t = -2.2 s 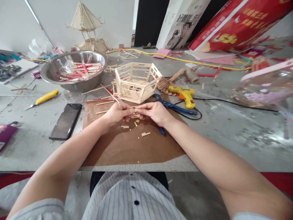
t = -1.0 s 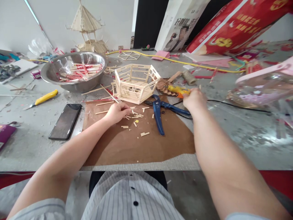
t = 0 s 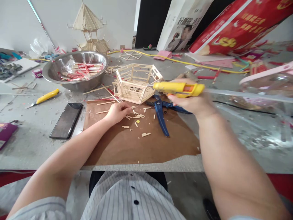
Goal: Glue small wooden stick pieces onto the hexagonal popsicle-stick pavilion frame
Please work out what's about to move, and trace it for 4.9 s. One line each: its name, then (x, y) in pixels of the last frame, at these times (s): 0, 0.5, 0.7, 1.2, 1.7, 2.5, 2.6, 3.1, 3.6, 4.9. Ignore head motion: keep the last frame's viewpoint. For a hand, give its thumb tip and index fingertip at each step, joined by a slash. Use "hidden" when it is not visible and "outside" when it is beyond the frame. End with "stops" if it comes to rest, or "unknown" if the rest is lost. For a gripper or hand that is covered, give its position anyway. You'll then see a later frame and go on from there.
yellow hot glue gun: (183, 91) (161, 105) (160, 106) (159, 106) (159, 105) (160, 105) (160, 105) (159, 106) (161, 104) (182, 88)
left hand: (132, 109)/(130, 112) (131, 109)/(130, 112) (131, 109)/(130, 112) (131, 109)/(130, 112) (131, 109)/(130, 112) (131, 109)/(130, 112) (131, 109)/(130, 112) (131, 109)/(130, 112) (131, 109)/(130, 111) (135, 105)/(134, 108)

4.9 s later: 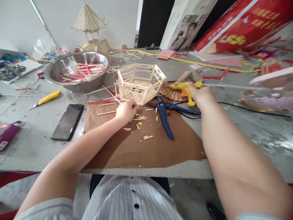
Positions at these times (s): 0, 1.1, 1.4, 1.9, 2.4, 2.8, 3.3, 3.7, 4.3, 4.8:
right hand: (187, 81)/(187, 93) (150, 99)/(147, 100) (150, 100)/(145, 100) (148, 99)/(145, 102) (147, 100)/(145, 103) (143, 102)/(144, 102) stops

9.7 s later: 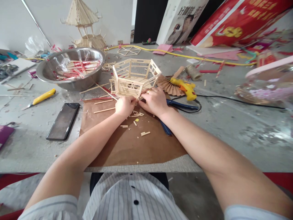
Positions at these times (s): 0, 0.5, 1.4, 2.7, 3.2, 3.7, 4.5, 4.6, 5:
left hand: (137, 100)/(135, 103) (136, 100)/(135, 103) (136, 100)/(135, 103) (126, 108)/(128, 109) (119, 113)/(118, 111) (113, 113)/(115, 115) (118, 116)/(121, 116) (120, 117)/(121, 116) (119, 117)/(124, 117)
right hand: (139, 101)/(142, 99) (139, 101)/(141, 98) (139, 101)/(141, 98) (147, 96)/(141, 93) (152, 99)/(151, 99) (152, 107)/(152, 108) (142, 112)/(141, 113) (141, 112)/(141, 113) (144, 109)/(144, 110)

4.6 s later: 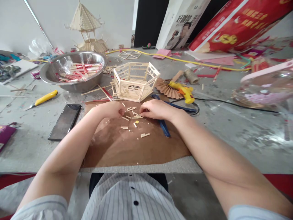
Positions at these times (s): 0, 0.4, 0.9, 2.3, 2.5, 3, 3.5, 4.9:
small wooden stick piece: hidden hidden (130, 106) (134, 103) (135, 103) (135, 103) (135, 103) (134, 108)
flat notched wooden stick piece: (145, 135) (145, 135) (145, 135) (145, 135) (143, 132) (139, 125) (131, 122) (127, 130)
left hand: (120, 119)/(122, 118) (120, 119)/(125, 119) (128, 110)/(128, 110) (131, 104)/(130, 107) (132, 105)/(130, 108) (132, 105)/(131, 108) (131, 105)/(130, 108) (130, 110)/(130, 113)
right hand: (142, 114)/(141, 114) (144, 111)/(144, 112) (146, 106)/(146, 107) (145, 129)/(142, 126) (144, 138)/(142, 137) (143, 130)/(143, 131) (134, 124)/(134, 124) (141, 117)/(139, 117)

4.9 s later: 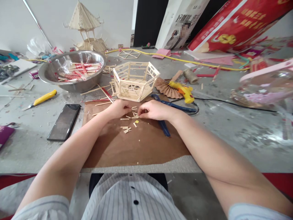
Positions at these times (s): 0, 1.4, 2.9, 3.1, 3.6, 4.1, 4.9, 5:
yellow hot glue gun: (184, 91) (184, 91) (184, 91) (184, 91) (184, 90) (198, 77) (198, 76) (194, 79)
right hand: (140, 117)/(139, 117) (144, 104)/(144, 105) (142, 117)/(144, 118) (156, 103)/(158, 103) (184, 92)/(189, 93) (186, 90)/(190, 89) (183, 87)/(187, 86) (177, 91)/(181, 89)

